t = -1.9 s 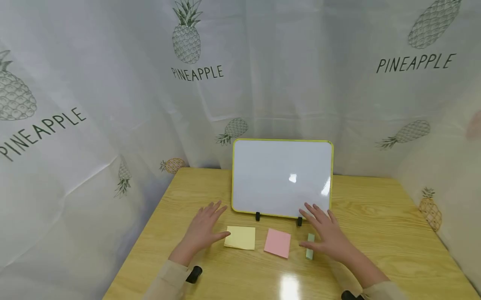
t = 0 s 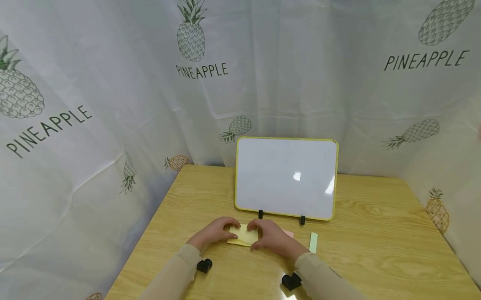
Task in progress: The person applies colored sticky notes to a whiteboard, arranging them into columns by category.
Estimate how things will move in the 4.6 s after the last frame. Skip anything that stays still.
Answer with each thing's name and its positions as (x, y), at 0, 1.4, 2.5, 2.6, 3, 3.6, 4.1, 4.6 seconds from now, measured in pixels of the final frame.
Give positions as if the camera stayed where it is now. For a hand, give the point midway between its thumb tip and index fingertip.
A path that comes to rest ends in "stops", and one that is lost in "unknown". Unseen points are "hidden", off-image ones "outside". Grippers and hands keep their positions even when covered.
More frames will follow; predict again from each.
yellow sticky note: (243, 233) (244, 223) (247, 219) (247, 219) (249, 217) (250, 213) (253, 210) (254, 209)
right hand: (248, 242) (254, 226) (257, 220) (258, 221) (259, 219) (262, 217) (264, 215) (266, 213)

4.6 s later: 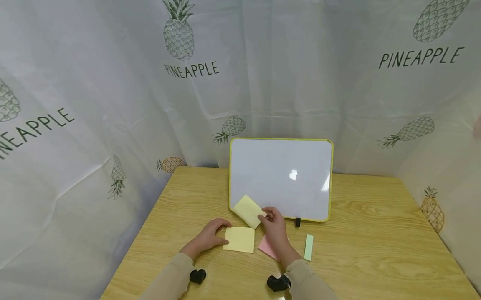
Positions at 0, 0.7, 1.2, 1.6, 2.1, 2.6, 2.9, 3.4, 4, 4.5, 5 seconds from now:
yellow sticky note: (249, 212) (250, 198) (252, 188) (252, 180) (251, 167) (247, 160) (247, 156) stops
left hand: (231, 237) (233, 208) (238, 186) (239, 180) (239, 168) (235, 158) (234, 153) (235, 152) stops
right hand: (261, 215) (263, 204) (261, 195) (261, 188) (261, 174) (259, 163) (259, 158) (259, 156) (259, 155) (262, 156) (270, 166)

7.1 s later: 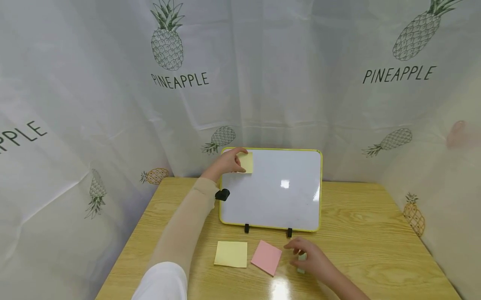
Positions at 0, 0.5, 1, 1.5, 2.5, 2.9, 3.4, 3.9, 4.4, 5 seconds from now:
left hand: (248, 163) (255, 168) (252, 193) (244, 220) (226, 264) (225, 265) (225, 263) (224, 261) (223, 258) (223, 256)
right hand: (289, 260) (288, 262) (284, 258) (270, 252) (240, 264) (239, 267) (240, 266) (240, 264) (240, 262) (239, 253)

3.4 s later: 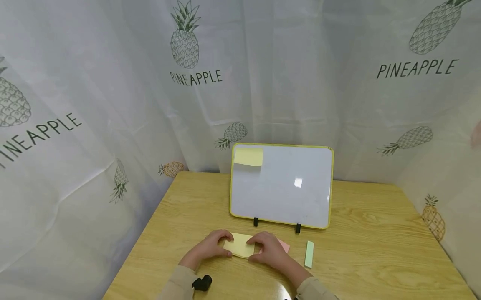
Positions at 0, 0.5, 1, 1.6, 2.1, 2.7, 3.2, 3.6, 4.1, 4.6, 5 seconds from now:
yellow sticky note: hidden (239, 244) (239, 243) (239, 240) (241, 234) (243, 233) (245, 232) (246, 229) (247, 222) (249, 216) (250, 213)
left hand: (234, 252) (232, 250) (231, 247) (232, 245) (230, 244) (232, 247) (233, 246) (233, 246) (233, 246) (230, 238) (232, 219)
right hand: (248, 256) (248, 254) (248, 252) (247, 244) (251, 238) (252, 235) (256, 232) (258, 229) (260, 224) (261, 220) (263, 216)

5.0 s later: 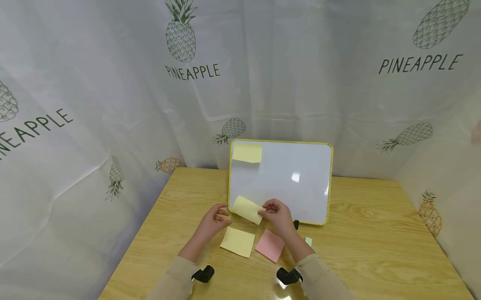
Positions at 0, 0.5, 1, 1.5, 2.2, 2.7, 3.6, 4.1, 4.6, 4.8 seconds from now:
yellow sticky note: (248, 210) (246, 205) (247, 206) (244, 202) (245, 185) (244, 181) (244, 177) stops
left hand: (230, 216) (232, 203) (234, 204) (234, 196) (235, 181) (234, 178) (235, 175) stops
right hand: (262, 213) (262, 213) (262, 213) (259, 202) (257, 185) (256, 178) (258, 175) stops

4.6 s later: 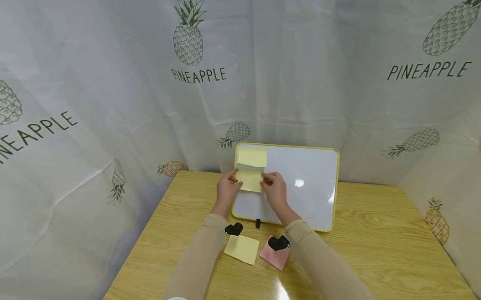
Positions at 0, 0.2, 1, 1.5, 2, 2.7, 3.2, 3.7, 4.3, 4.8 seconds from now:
left hand: (241, 177) (242, 177) (250, 178) (258, 179) (266, 182) (267, 198) (258, 215) (246, 238) (241, 258) (241, 256)
right hand: (262, 180) (263, 180) (272, 197) (279, 213) (283, 220) (281, 224) (273, 229) (259, 245) (250, 261) (249, 263)

